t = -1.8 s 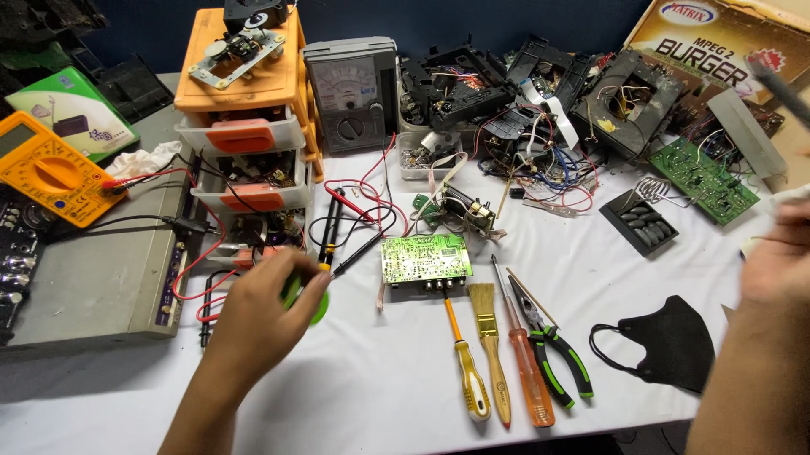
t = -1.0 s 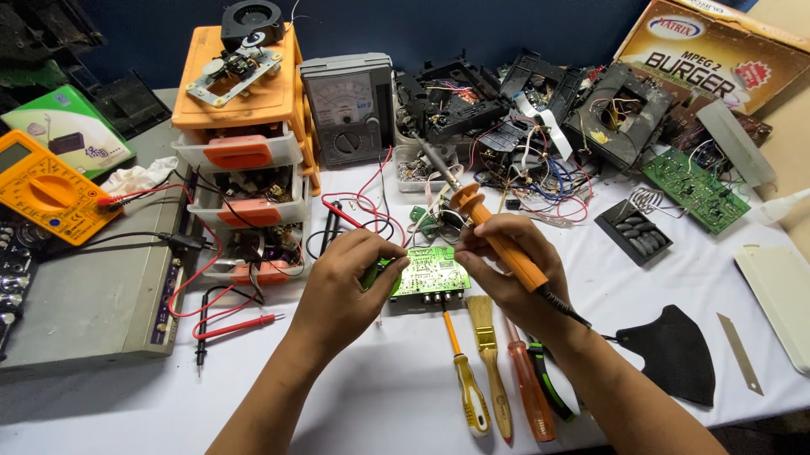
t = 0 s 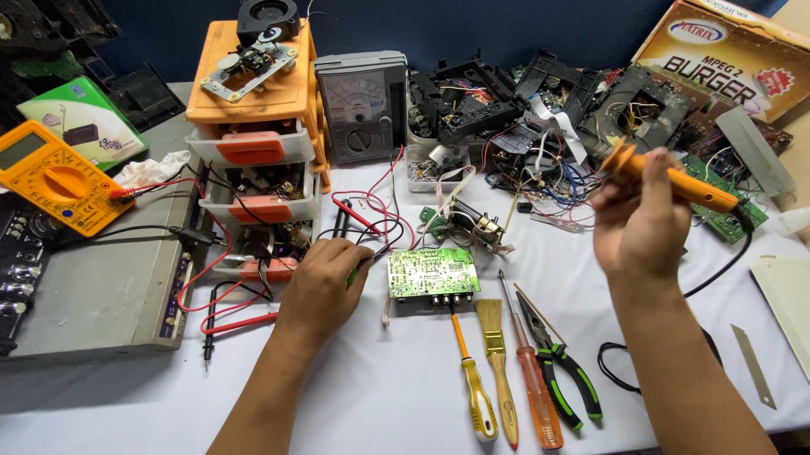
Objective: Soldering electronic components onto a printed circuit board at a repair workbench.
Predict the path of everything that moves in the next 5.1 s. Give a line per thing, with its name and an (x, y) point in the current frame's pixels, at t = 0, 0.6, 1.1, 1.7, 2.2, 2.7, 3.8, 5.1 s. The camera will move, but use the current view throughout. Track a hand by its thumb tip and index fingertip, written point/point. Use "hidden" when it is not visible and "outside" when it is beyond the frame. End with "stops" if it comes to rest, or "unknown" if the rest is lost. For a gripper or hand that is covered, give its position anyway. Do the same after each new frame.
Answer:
orange soldering iron: (639, 168) (578, 223) (540, 252) (512, 267) stops
right hand: (659, 153)/(643, 165) (592, 215)/(578, 207) (532, 240)/(530, 241) (502, 260)/(501, 255) (500, 260)/(499, 256) stops

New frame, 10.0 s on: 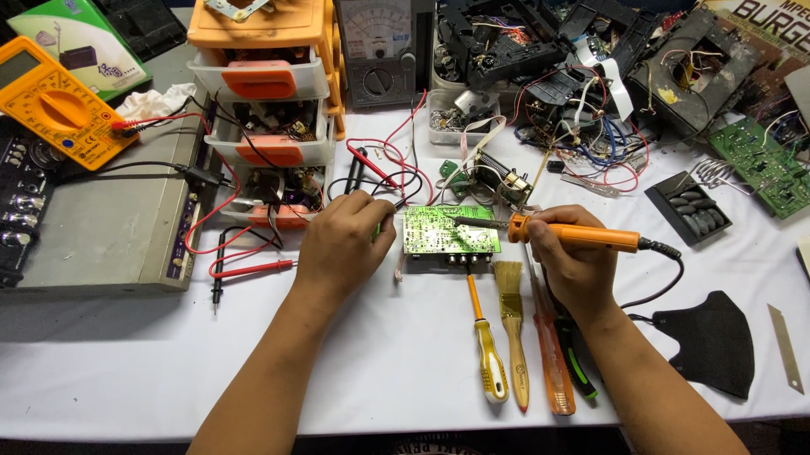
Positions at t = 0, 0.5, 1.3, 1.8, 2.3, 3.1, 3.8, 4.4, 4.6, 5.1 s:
orange soldering iron: (544, 231) (550, 228) (560, 228) (563, 226) (556, 228) (549, 237) (540, 245) (542, 244) (556, 237) (563, 230)
green solder wire spool: (376, 231) (372, 229) (385, 232) (397, 232) (397, 232) (395, 231) (394, 231) (394, 232) (394, 232) hidden
left hand: (386, 216)/(390, 213) (381, 215)/(388, 210) (394, 217)/(403, 213) (405, 215)/(414, 210) (404, 215)/(413, 209) (404, 214)/(412, 209) (407, 215)/(414, 210) (406, 214)/(415, 210) (404, 209)/(412, 207) (413, 214)/(420, 209)
right hand: (533, 221)/(532, 219) (543, 216)/(540, 216) (553, 209)/(552, 218) (559, 204)/(555, 216) (549, 212)/(546, 220) (534, 223)/(535, 229) (524, 231)/(528, 235) (527, 228)/(532, 233) (546, 221)/(546, 228) (558, 208)/(555, 221)

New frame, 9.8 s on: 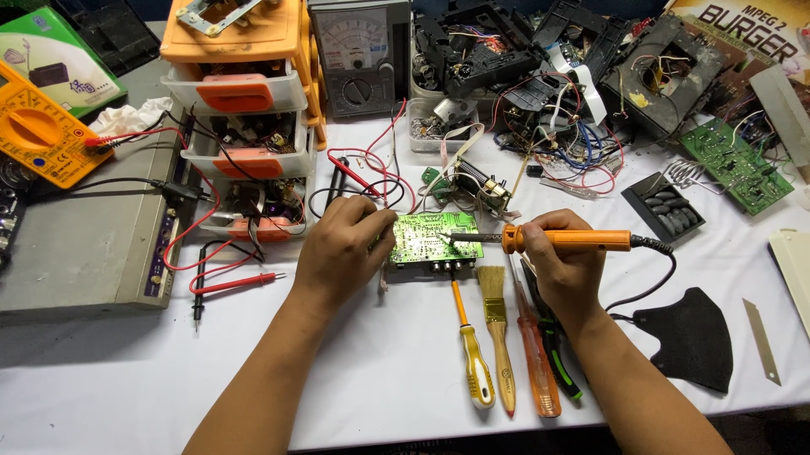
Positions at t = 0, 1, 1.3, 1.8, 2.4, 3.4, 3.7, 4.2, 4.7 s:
right hand: (532, 219)/(529, 231) (516, 221)/(514, 225) (511, 220)/(509, 224) (514, 220)/(512, 225) (515, 221)/(513, 226) (516, 221)/(514, 227) (517, 222)/(513, 227) (517, 221)/(513, 226) (526, 222)/(522, 227)

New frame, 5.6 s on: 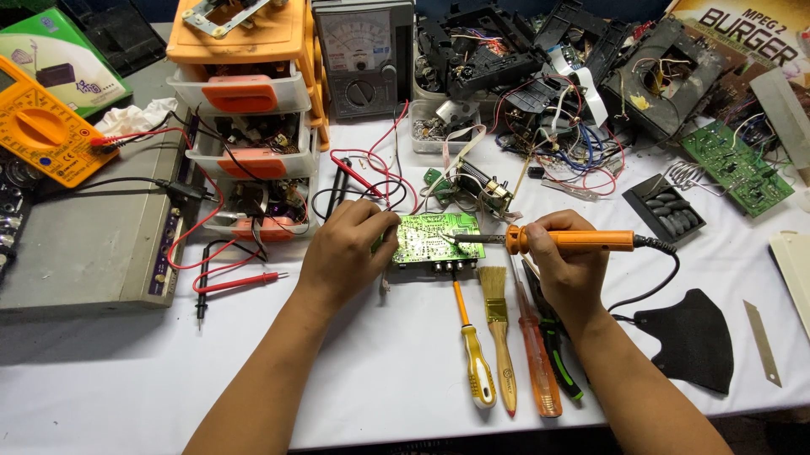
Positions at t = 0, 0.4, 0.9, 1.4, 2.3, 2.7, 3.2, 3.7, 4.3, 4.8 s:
green solder wire spool: (377, 243) (379, 242) (382, 242) (374, 241) (376, 242) (374, 241) (375, 241) (376, 242) (376, 241) (346, 232)
left hand: (392, 229)/(396, 221) (394, 230)/(397, 223) (396, 229)/(399, 222) (388, 226)/(393, 220) (388, 227)/(392, 223) (388, 228)/(391, 222) (388, 227)/(391, 222) (389, 226)/(392, 222) (391, 228)/(394, 221) (365, 218)/(366, 213)

